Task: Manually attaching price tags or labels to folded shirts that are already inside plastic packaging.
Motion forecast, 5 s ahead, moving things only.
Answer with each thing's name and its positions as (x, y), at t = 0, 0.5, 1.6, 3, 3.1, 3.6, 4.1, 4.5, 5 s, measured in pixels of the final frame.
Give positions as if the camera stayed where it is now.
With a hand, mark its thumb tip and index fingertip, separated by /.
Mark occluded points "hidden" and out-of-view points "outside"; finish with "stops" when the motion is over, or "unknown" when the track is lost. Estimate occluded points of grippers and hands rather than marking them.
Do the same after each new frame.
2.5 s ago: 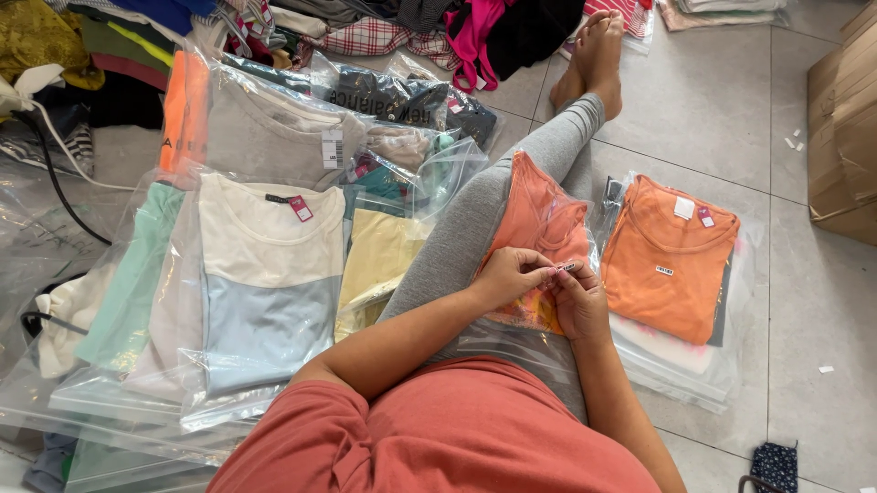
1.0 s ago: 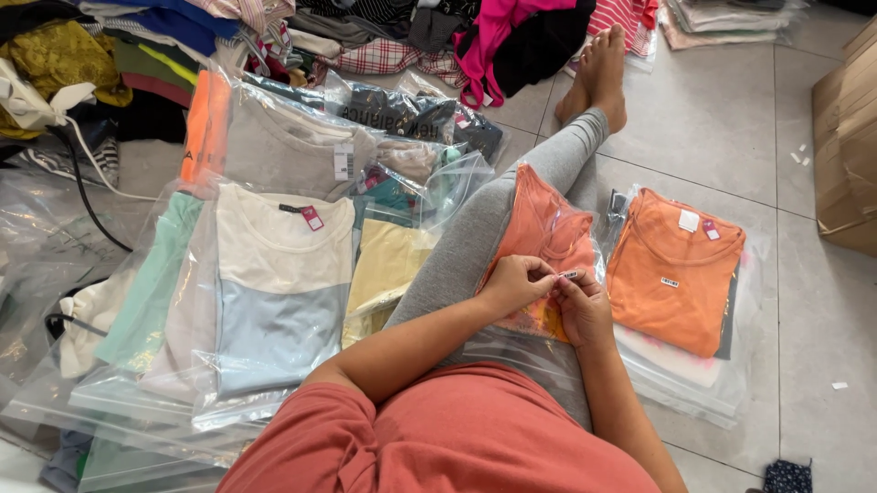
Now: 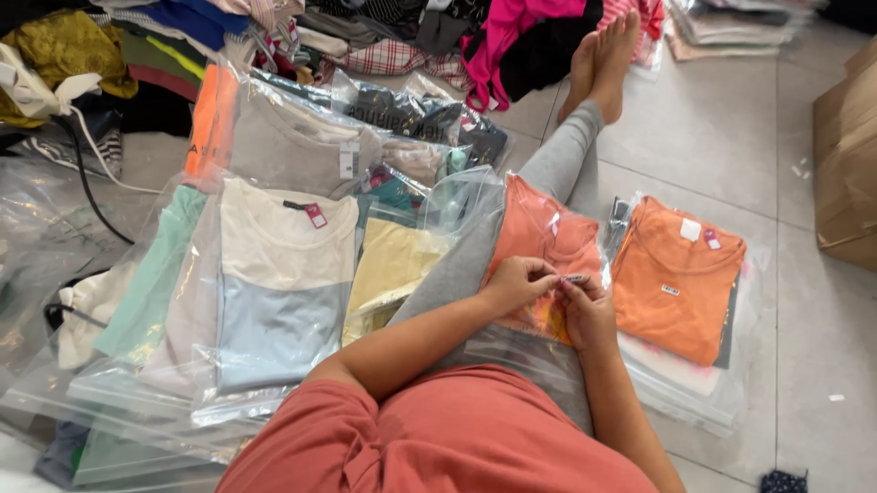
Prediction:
right hand: (566, 284)/(571, 282) (571, 290)/(575, 289) (566, 294)/(569, 294) (571, 296)/(570, 299) (570, 296)/(569, 300) (570, 296)/(569, 299) (569, 296)/(569, 299) (567, 296)/(567, 301) (565, 288)/(580, 272)

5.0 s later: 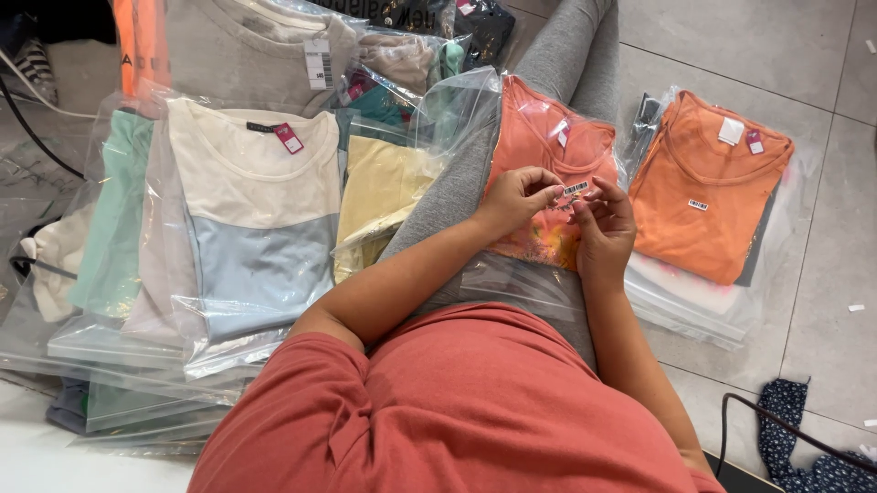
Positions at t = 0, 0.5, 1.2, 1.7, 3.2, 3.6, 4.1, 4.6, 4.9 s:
left hand: (556, 189)/(561, 190) (557, 193)/(564, 195) (559, 197)/(563, 197) (556, 190)/(558, 190) (560, 198)/(559, 199) (558, 195)/(558, 198) (565, 205)/(558, 198) (556, 193)/(553, 183) (555, 193)/(556, 182)
right hand: (575, 200)/(594, 180) (572, 197)/(579, 196) (562, 202)/(567, 195) (585, 197)/(581, 193) (563, 201)/(569, 196) stops

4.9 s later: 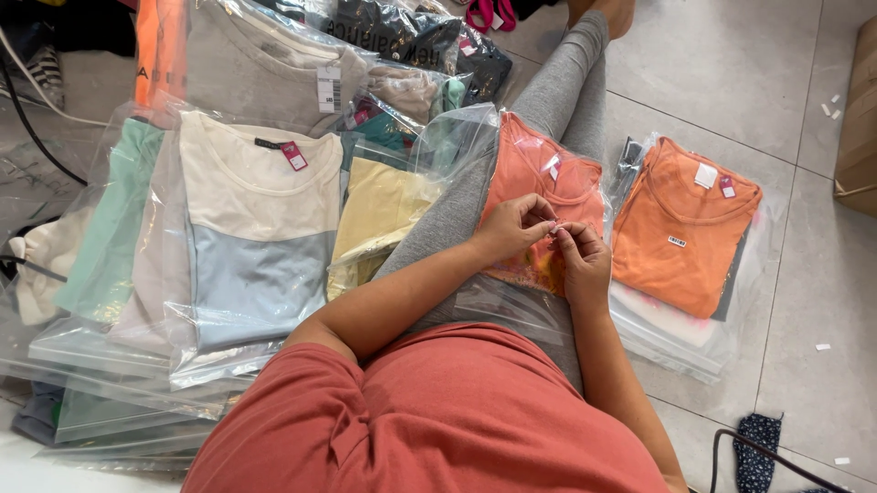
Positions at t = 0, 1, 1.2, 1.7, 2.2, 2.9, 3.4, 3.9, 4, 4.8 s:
small white printed label sticker: (556, 229) (550, 220) (551, 219) (552, 223) (553, 224) (573, 221) (579, 220) (575, 223) (574, 223) (556, 207)
left hand: (550, 225)/(550, 215) (536, 212)/(551, 204) (530, 207)/(547, 201) (522, 198)/(536, 201) (518, 194)/(527, 194) (564, 233)/(567, 213) (566, 242)/(580, 223) (563, 235)/(575, 221) (561, 233)/(574, 219) (549, 197)/(554, 197)
right hand: (564, 230)/(560, 229) (564, 228)/(560, 228) (565, 228)/(561, 228) (566, 229)/(562, 229) (566, 230)/(563, 229) (585, 227)/(582, 226) (590, 227)/(589, 225) (585, 225)/(581, 222) (585, 225)/(582, 221) (561, 229)/(565, 210)

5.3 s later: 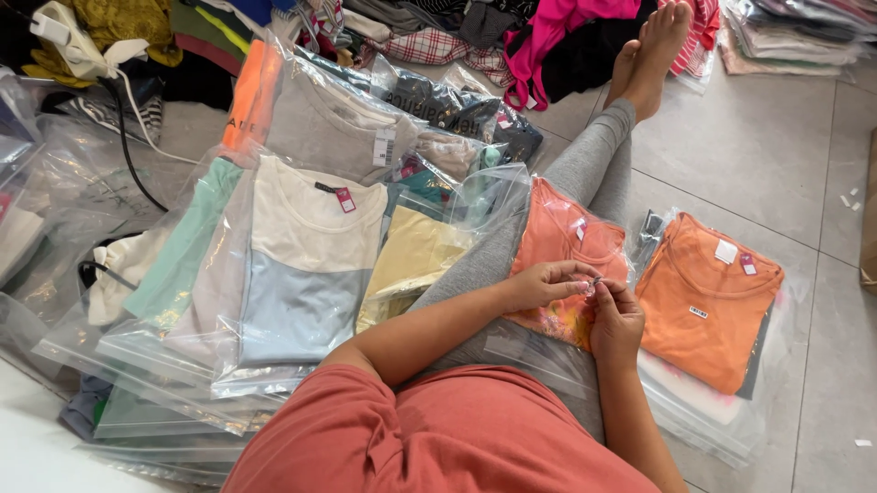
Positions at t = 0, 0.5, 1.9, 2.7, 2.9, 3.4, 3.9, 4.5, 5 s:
small white printed label sticker: (596, 282) (594, 280) (583, 287) (577, 282) (581, 286) (576, 281) hidden hidden hidden
left hand: (582, 285)/(596, 275) (577, 278)/(595, 272) (564, 277)/(568, 262) (567, 275)/(568, 261) (578, 298)/(577, 275) (562, 305)/(564, 274) (555, 305)/(561, 281) (554, 301)/(562, 276) (558, 305)/(570, 279)
right hand: (603, 285)/(602, 282) (601, 285)/(600, 284) (601, 272)/(590, 287) (588, 281)/(585, 284) (580, 284)/(583, 286) (587, 287)/(599, 280) (573, 296)/(567, 286) (573, 300)/(570, 285) (568, 328)/(585, 282)

